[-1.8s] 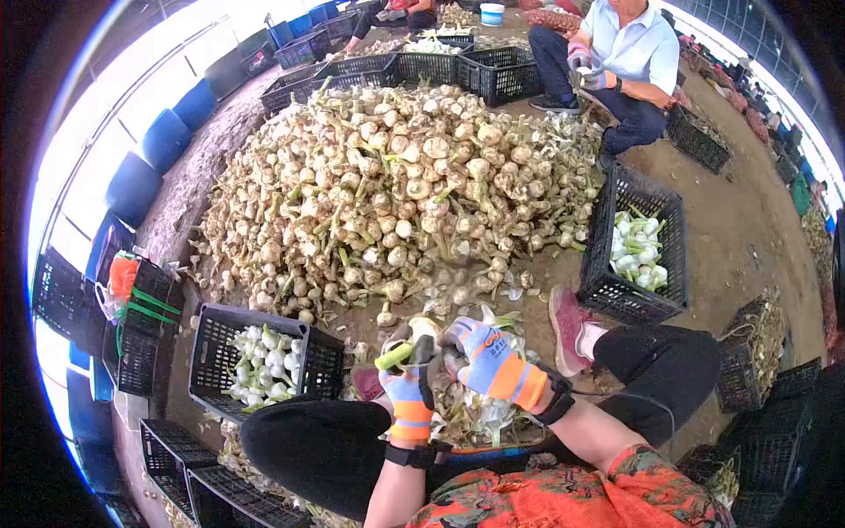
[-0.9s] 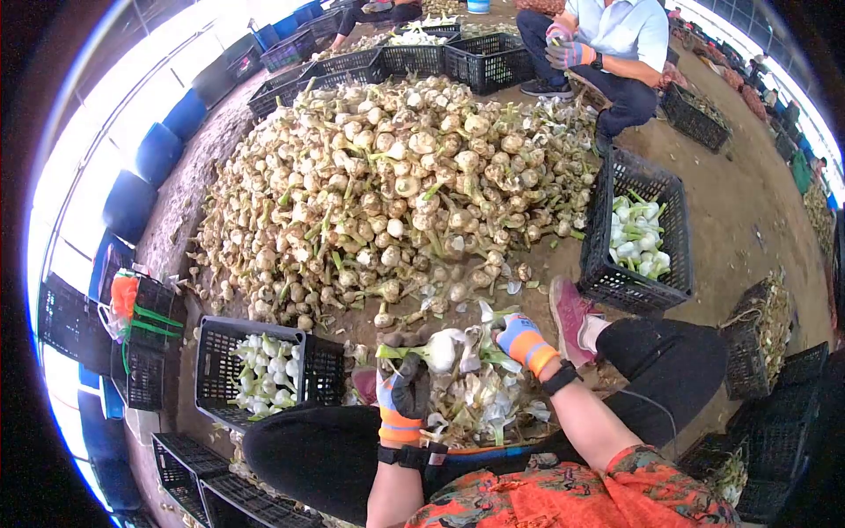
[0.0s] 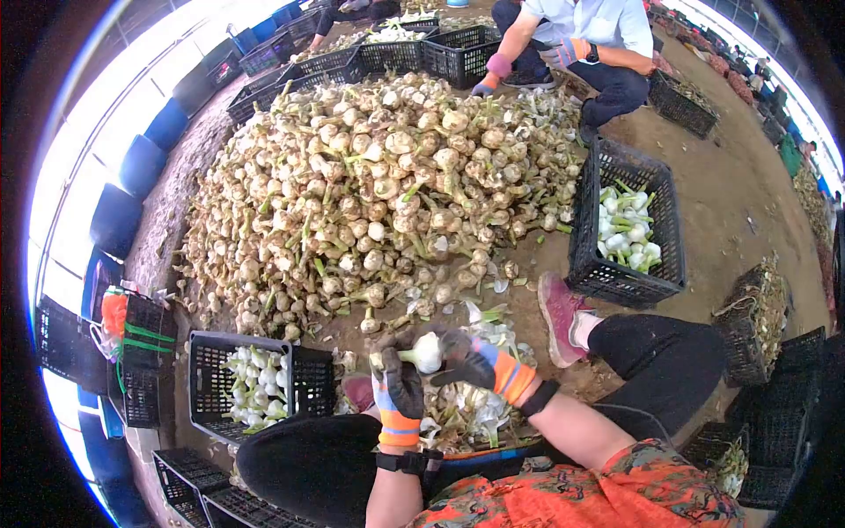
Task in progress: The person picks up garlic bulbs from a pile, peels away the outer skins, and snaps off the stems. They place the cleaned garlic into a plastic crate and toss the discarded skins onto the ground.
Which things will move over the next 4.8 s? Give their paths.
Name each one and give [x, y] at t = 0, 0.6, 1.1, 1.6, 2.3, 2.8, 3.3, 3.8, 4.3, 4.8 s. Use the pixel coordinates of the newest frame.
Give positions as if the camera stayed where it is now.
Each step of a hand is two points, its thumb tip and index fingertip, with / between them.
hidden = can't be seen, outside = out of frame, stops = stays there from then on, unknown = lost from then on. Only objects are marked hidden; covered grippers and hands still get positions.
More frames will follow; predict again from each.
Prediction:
garlic bulb with stem: [426, 352] [407, 356] [606, 218] hidden hidden hidden hidden hidden hidden hidden
garlic bulb with stem: hidden hidden hidden [451, 337] [399, 348] [407, 348] [398, 360] [416, 368] [390, 346] [393, 337]
left hand: [388, 355]/[394, 339] [349, 356]/[364, 342] [427, 365]/[401, 334] [421, 339]/[408, 323] [416, 358]/[385, 337] [391, 361]/[389, 338] [398, 374]/[393, 338] [444, 377]/[412, 336] [379, 358]/[375, 345] [376, 349]/[381, 338]
right hand: [440, 355]/[428, 334] [463, 335]/[464, 332] [527, 248]/[518, 244] [467, 302]/[452, 305] [408, 341]/[404, 330] [437, 345]/[433, 317] [467, 318]/[457, 310] [434, 361]/[431, 346] [423, 347]/[420, 326] [413, 342]/[406, 326]

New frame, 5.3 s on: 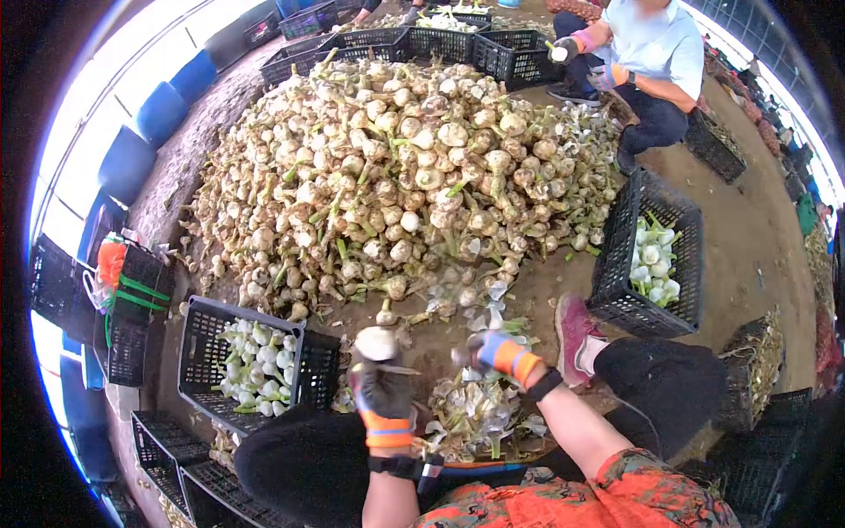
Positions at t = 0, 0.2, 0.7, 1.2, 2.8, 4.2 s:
garlic bulb with stem: [375, 343] [257, 352] hidden hidden hidden hidden
garlic bulb with stem: hidden hidden [495, 300] [424, 339] [428, 374] [367, 343]
left hand: [363, 360]/[369, 340] [301, 373]/[304, 349] [394, 339]/[390, 329] [428, 354]/[398, 323] [432, 392]/[416, 345] [340, 359]/[346, 333]
right hand: [475, 357]/[468, 349] [499, 310]/[503, 300] [491, 298]/[491, 291] [477, 315]/[467, 305] [501, 312]/[497, 303] [505, 341]/[507, 330]

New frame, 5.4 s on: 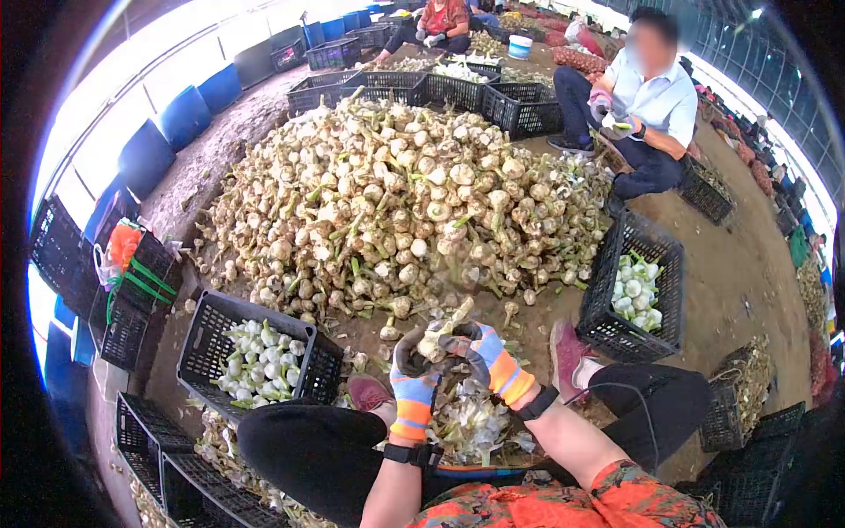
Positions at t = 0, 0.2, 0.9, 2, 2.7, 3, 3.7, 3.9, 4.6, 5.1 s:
garlic bulb with stem: [434, 343] [436, 342] [431, 343] [446, 370] [431, 337] [322, 314] hidden hidden hidden hidden
garlic bulb with stem: hidden hidden hidden hidden hidden hidden [409, 334] [421, 338] [429, 350] [423, 355]
left hand: [441, 356]/[419, 332] [444, 360]/[421, 330] [434, 347]/[421, 327] [470, 376]/[443, 332] [421, 346]/[412, 334] [329, 341]/[337, 323] [409, 341]/[403, 329] [424, 347]/[404, 324] [437, 364]/[413, 336] [435, 354]/[420, 330]
right hand: [448, 343]/[445, 332] [462, 340]/[461, 325] [456, 350]/[455, 328] [462, 366]/[457, 350] [473, 322]/[480, 304] [488, 354]/[491, 350] [436, 337]/[430, 318] [437, 329]/[432, 320] [453, 348]/[447, 332] [458, 348]/[450, 330]

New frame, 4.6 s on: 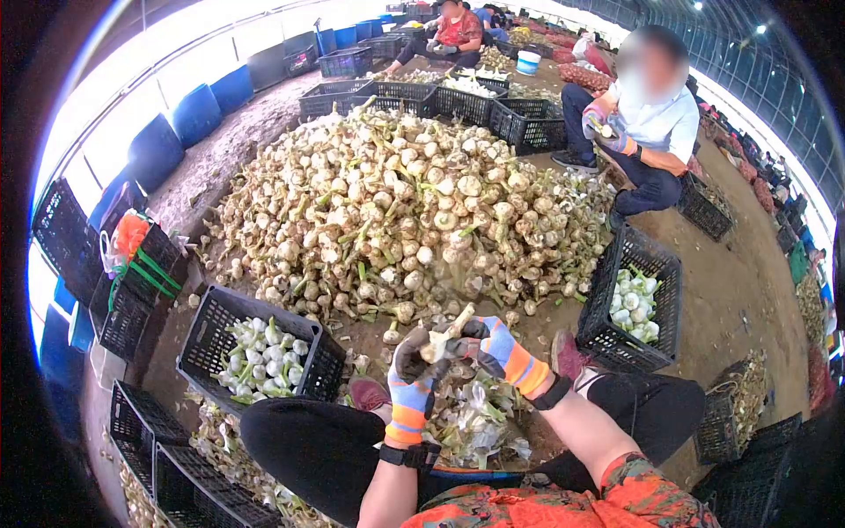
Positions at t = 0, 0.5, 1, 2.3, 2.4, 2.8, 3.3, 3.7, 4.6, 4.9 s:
garlic bulb with stem: [434, 347] [429, 352] [450, 361] [421, 344] [415, 341] hidden hidden hidden hidden hidden
left hand: [442, 361]/[420, 334] [440, 351]/[427, 329] [466, 369]/[442, 326] [401, 343]/[409, 325] [394, 340]/[399, 322] [354, 335]/[368, 324] [428, 324]/[415, 311] [422, 338]/[418, 332] [449, 340]/[430, 316] [445, 337]/[430, 313]
right hand: [458, 347]/[452, 331] [462, 347]/[455, 330] [472, 336]/[466, 329] [476, 333]/[483, 314] [481, 359]/[485, 344] [470, 314]/[472, 306] [473, 327]/[476, 320] [456, 328]/[451, 319] stops

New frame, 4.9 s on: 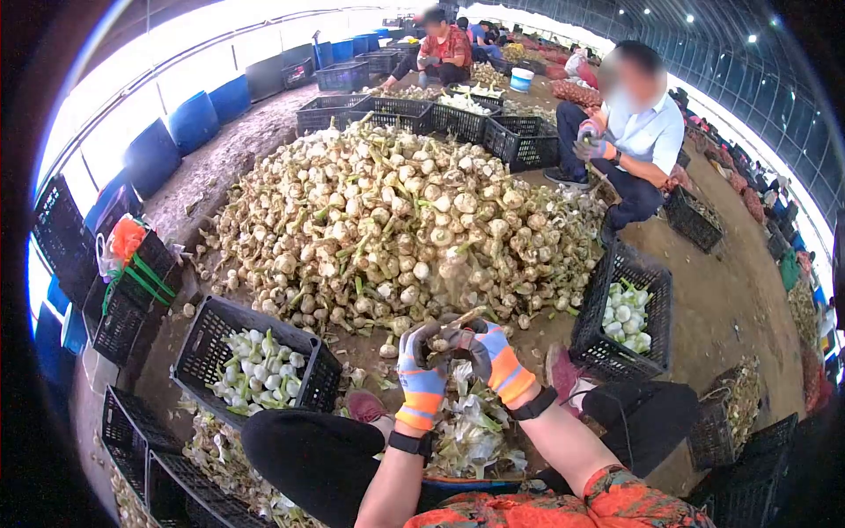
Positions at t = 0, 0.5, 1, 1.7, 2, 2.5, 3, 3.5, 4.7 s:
garlic bulb with stem: [440, 339] [442, 338] [449, 340] [446, 328] [447, 334] [289, 322] hidden hidden hidden
garlic bulb with stem: [506, 330] [506, 330] [506, 330] [506, 330] [506, 330] [506, 330] [450, 330] [437, 338] [434, 336]
left hand: [445, 349]/[432, 326] [441, 340]/[431, 320] [453, 352]/[447, 323] [453, 345]/[435, 320] [435, 340]/[430, 327] [304, 342]/[321, 321] [439, 339]/[429, 325] stops
right hand: [455, 338]/[450, 329] [473, 341]/[469, 324] [488, 336]/[485, 328] [466, 346]/[467, 330] [475, 323]/[484, 308] [504, 345]/[506, 339] [468, 331]/[455, 326] [446, 331]/[444, 330] [451, 335]/[444, 326]

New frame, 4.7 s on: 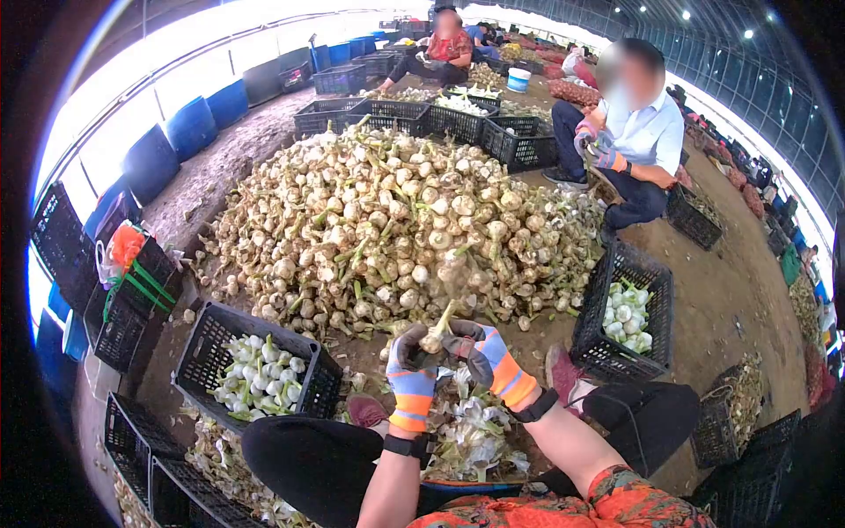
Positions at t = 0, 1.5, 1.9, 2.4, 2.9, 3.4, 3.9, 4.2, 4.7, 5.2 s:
garlic bulb with stem: [432, 341] [441, 341] [436, 336] [437, 341] [434, 339] [437, 346] [447, 352] [459, 361] [428, 356] [405, 344]
left hand: [440, 349]/[424, 332] [450, 350]/[437, 331] [444, 348]/[429, 327] [444, 350]/[436, 333] [427, 342]/[425, 325] [422, 338]/[428, 326] [454, 360]/[446, 330] [462, 371]/[460, 336] [449, 367]/[417, 319] [403, 352]/[392, 328]
right hand: [449, 339]/[442, 331] [460, 337]/[454, 326] [464, 338]/[456, 326] [461, 338]/[456, 334] [467, 344]/[463, 321] [463, 344]/[456, 335] [472, 341]/[465, 332] [482, 331]/[478, 324] [493, 329]/[493, 321] [432, 344]/[424, 331]

